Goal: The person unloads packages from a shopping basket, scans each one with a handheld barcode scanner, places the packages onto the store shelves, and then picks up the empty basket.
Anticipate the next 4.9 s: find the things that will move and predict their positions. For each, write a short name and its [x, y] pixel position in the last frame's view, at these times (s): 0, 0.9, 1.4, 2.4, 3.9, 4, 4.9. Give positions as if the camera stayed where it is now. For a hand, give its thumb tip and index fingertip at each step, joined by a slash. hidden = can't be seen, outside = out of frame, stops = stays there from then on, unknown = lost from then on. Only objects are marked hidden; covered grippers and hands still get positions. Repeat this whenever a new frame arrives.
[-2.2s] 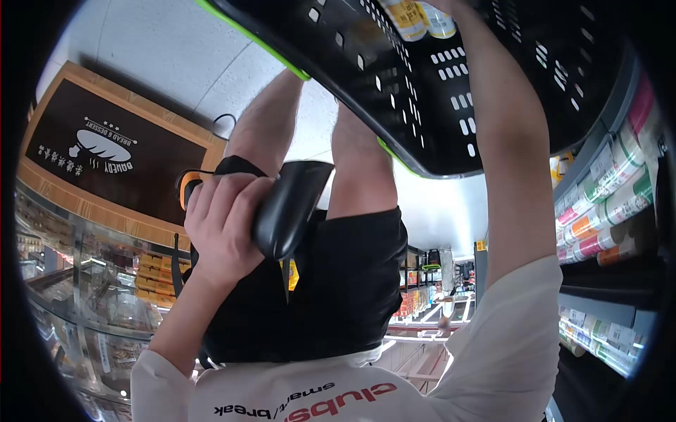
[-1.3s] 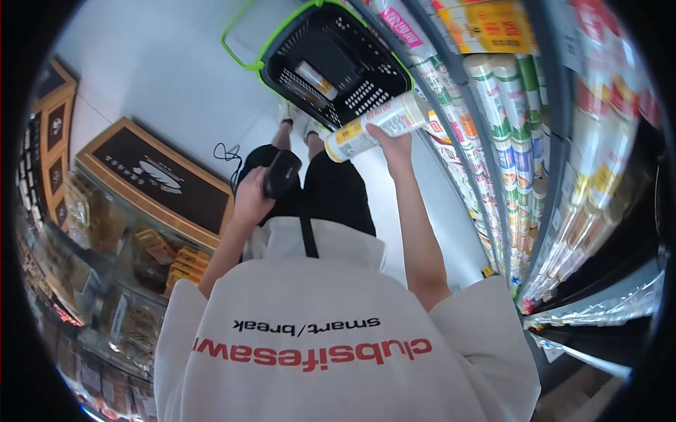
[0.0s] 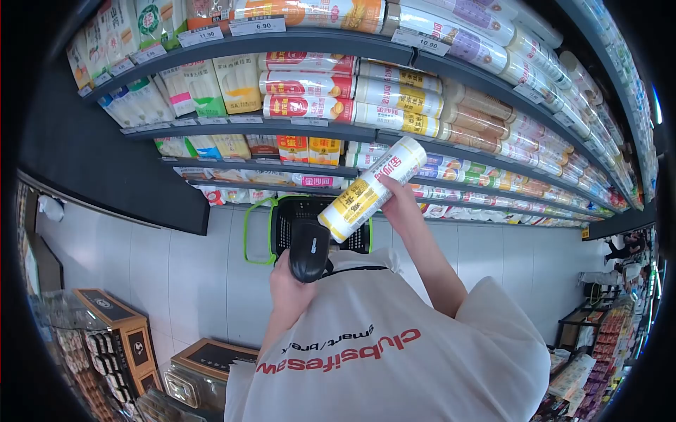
black handheld barcode scanner: [308, 250] [275, 263] [282, 257] [285, 272] hidden [307, 284] [292, 288]
white and yellow noodle package: [372, 189] [398, 72] [390, 69] [402, 72] stops
white and yellow noodle package: [322, 249] [322, 249] [322, 249] [322, 249] hidden [336, 250] [319, 221]
left hand: [311, 268]/[303, 256] [283, 276]/[276, 266] [290, 272]/[282, 265] [291, 281]/[285, 277] unknown
right hand: [381, 178]/[380, 168] [388, 75]/[396, 49] [376, 70]/[390, 51] [364, 228]/[367, 211] unknown

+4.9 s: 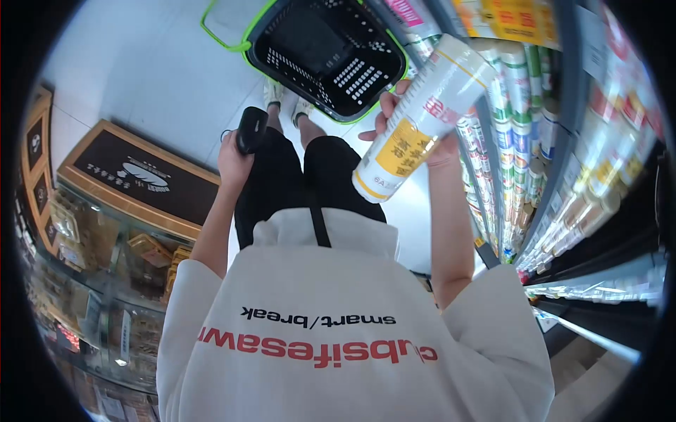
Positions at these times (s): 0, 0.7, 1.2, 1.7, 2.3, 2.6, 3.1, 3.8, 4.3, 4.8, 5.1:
black handheld barcode scanner: [251, 130] [430, 370] [493, 356] [491, 346] [470, 346] [494, 332] [307, 266] hidden hidden hidden hidden
white and yellow noodle package: [423, 119] [561, 363] [564, 377] [620, 281] [637, 215] [637, 189] [638, 179] [638, 179] [638, 179] hidden hidden
left hand: [248, 148]/[242, 129] [409, 385]/[432, 362] [467, 370]/[480, 355] [466, 359]/[472, 346] [454, 349]/[457, 339] [473, 339]/[475, 329] [315, 287]/[297, 273] [147, 276]/[143, 269] [111, 260]/[108, 254] [74, 247]/[72, 242] [53, 230]/[52, 225]
right hand: [454, 140]/[391, 88] [575, 279]/[588, 236] [567, 327]/[596, 313] [626, 258]/[637, 232] [641, 196]/[648, 195] [632, 201]/[632, 190] [555, 219]/[562, 215] [301, 283]/[298, 274] [250, 291]/[249, 281] [216, 303]/[218, 290] [142, 143]/[138, 149]

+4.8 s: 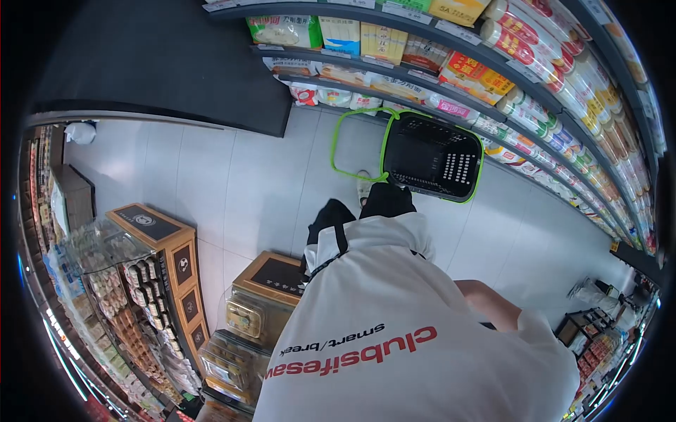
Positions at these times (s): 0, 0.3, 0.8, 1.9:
black shopping basket with green handle: [433, 156] [433, 156] [430, 158] [409, 164]
left hand: [294, 314]/[290, 312] [272, 302]/[269, 300] [228, 292]/[226, 290] [267, 193]/[267, 195]
right hand: [434, 305]/[431, 303] [387, 223]/[381, 228] [365, 188]/[369, 186] [353, 212]/[360, 211]

